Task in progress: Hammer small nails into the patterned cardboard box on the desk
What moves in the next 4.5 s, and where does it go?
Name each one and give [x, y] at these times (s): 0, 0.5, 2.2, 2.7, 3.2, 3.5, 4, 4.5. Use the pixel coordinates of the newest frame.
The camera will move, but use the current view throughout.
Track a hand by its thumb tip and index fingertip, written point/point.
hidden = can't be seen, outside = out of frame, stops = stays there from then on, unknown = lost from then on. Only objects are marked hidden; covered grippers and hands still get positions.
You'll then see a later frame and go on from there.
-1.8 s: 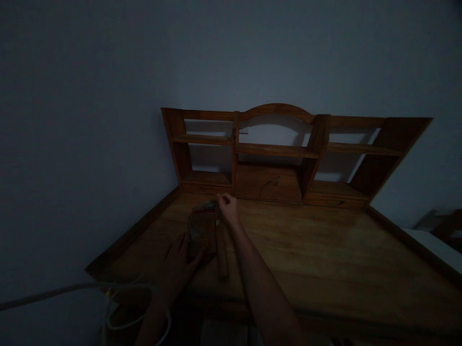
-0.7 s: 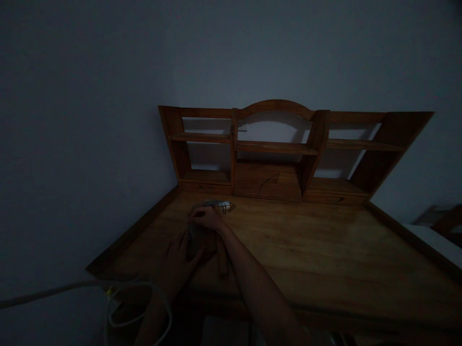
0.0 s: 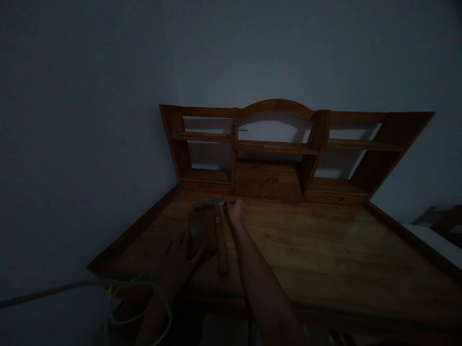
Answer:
right hand: [228, 202]/[229, 206] [229, 204]/[230, 204] [195, 223]/[195, 219] [228, 197]/[227, 197] [227, 202]/[227, 204] [225, 203]/[225, 204] [223, 203]/[223, 208] [196, 229]/[189, 226]

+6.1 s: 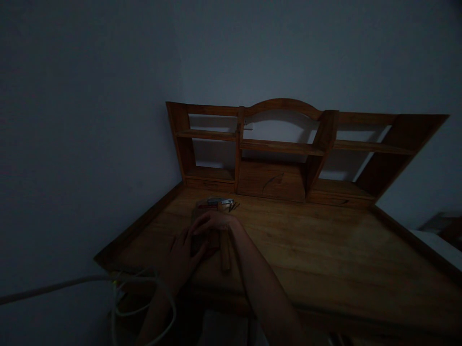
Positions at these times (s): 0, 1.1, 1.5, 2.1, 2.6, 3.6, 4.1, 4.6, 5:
left hand: [202, 247]/[199, 232] [202, 247]/[201, 232] [202, 247]/[198, 231] [193, 253]/[202, 238] [200, 250]/[199, 233] [198, 252]/[201, 236] [190, 253]/[201, 238] stops
right hand: [197, 235]/[192, 233] [196, 240]/[193, 235] [194, 237]/[193, 232] [204, 202]/[204, 205] [234, 197]/[233, 201] [236, 203]/[237, 202] [224, 198]/[226, 206] [225, 196]/[226, 207] [229, 194]/[230, 206]

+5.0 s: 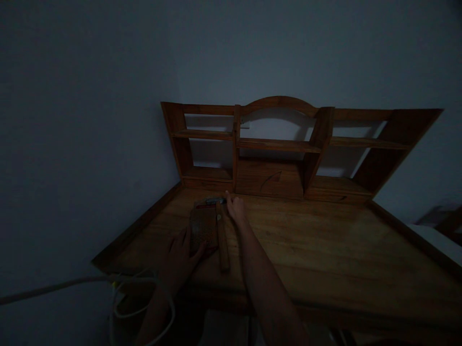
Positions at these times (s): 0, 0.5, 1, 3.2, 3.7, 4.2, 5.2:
bunch of small silver nails: [227, 203] [227, 203] [227, 203] [227, 203] [227, 203] [239, 204] [236, 204]
right hand: [227, 193]/[228, 206] [229, 199]/[233, 199] [230, 205]/[231, 204] [235, 178]/[241, 176] [250, 204]/[248, 203] [246, 210]/[242, 202] [241, 209]/[236, 203]

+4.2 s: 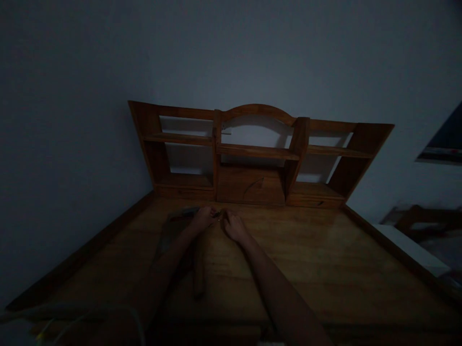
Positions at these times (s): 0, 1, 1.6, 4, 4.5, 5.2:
bunch of small silver nails: [217, 214] [217, 216] [219, 217] [221, 218] [219, 210] [229, 211]
right hand: [227, 220]/[222, 212] [221, 219]/[216, 212] [219, 220]/[212, 213] [221, 209]/[215, 215] [227, 206]/[210, 215] [229, 204]/[219, 207]

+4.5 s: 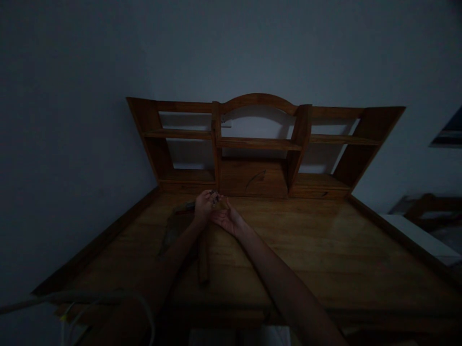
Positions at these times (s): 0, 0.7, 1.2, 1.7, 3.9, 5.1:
right hand: [229, 199]/[213, 209] [232, 197]/[221, 201] [227, 202]/[225, 200] [230, 198]/[226, 198] unknown

